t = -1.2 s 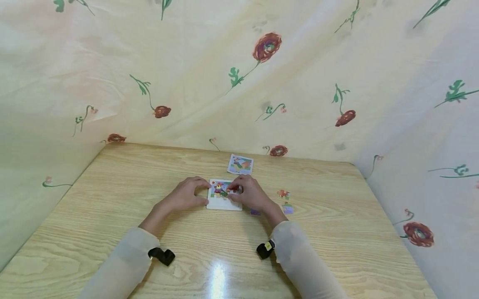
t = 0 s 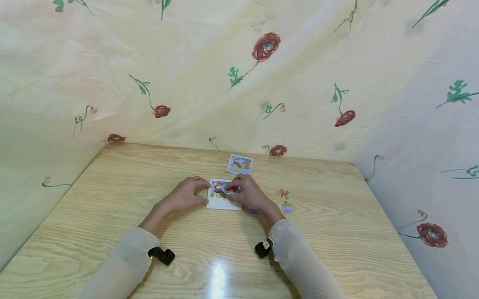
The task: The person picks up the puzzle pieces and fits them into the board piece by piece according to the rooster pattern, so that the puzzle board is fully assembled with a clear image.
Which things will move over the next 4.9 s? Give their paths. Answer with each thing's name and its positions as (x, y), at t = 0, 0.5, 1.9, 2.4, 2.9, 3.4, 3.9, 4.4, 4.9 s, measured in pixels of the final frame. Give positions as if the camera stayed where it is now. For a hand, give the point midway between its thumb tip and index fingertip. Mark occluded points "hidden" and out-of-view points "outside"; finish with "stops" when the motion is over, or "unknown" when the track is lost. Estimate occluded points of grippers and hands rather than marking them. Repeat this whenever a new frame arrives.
orange rooster-tail puzzle piece: (283, 194) (283, 194) (283, 194) (282, 192) (281, 193) (281, 193) (275, 188) (258, 185) (244, 183)
right hand: (233, 194) (236, 190) (295, 189) (295, 193) (294, 195) (294, 195) (287, 191) (271, 188) (256, 185)

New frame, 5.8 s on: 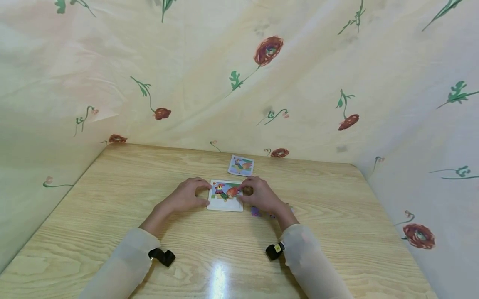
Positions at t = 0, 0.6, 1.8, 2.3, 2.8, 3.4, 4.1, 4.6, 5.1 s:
purple corner puzzle piece: (255, 211) (255, 211) (255, 211) (255, 211) (255, 211) (255, 211) (255, 210) (251, 205) (236, 201)
right hand: (244, 195) (245, 196) (242, 195) (241, 195) (251, 196) (266, 209) (266, 212) (261, 207) (247, 202)

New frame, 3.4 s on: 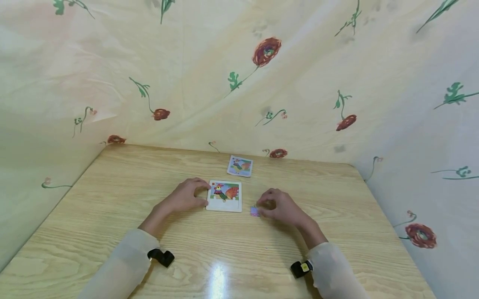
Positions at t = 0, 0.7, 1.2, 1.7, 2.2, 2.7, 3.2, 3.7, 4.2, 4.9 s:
purple corner puzzle piece: (254, 211) (254, 210) (250, 206) (235, 201) (221, 203) (215, 204) stops
right hand: (265, 209) (264, 212) (260, 207) (246, 202) (232, 203) (226, 204) (225, 203) (225, 203) (223, 202) (239, 199)

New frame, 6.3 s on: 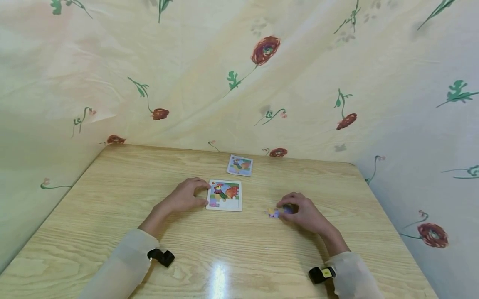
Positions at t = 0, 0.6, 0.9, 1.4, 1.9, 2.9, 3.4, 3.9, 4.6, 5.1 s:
yellow and purple puzzle piece: (273, 213) (273, 214) (273, 213) (269, 205) (253, 201) (225, 203) stops
right hand: (286, 213) (284, 214) (284, 214) (280, 207) (263, 202) (236, 203) (235, 203) (234, 204) (231, 203) (230, 204)

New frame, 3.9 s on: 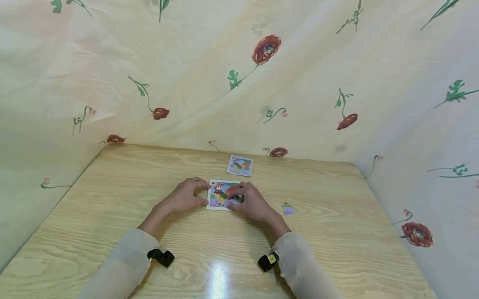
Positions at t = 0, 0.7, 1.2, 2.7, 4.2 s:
right hand: (234, 204) (231, 203) (231, 203) (264, 197) (299, 208)

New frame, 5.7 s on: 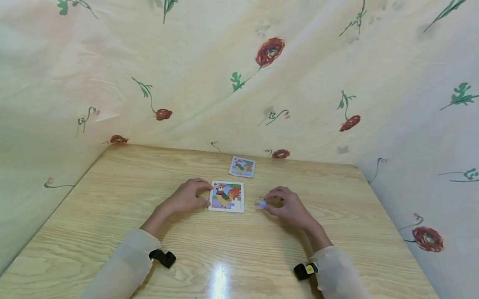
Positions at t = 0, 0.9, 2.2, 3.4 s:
green and purple puzzle piece: (261, 204) (237, 203) stops
right hand: (271, 205) (249, 204) (246, 206) (243, 205)

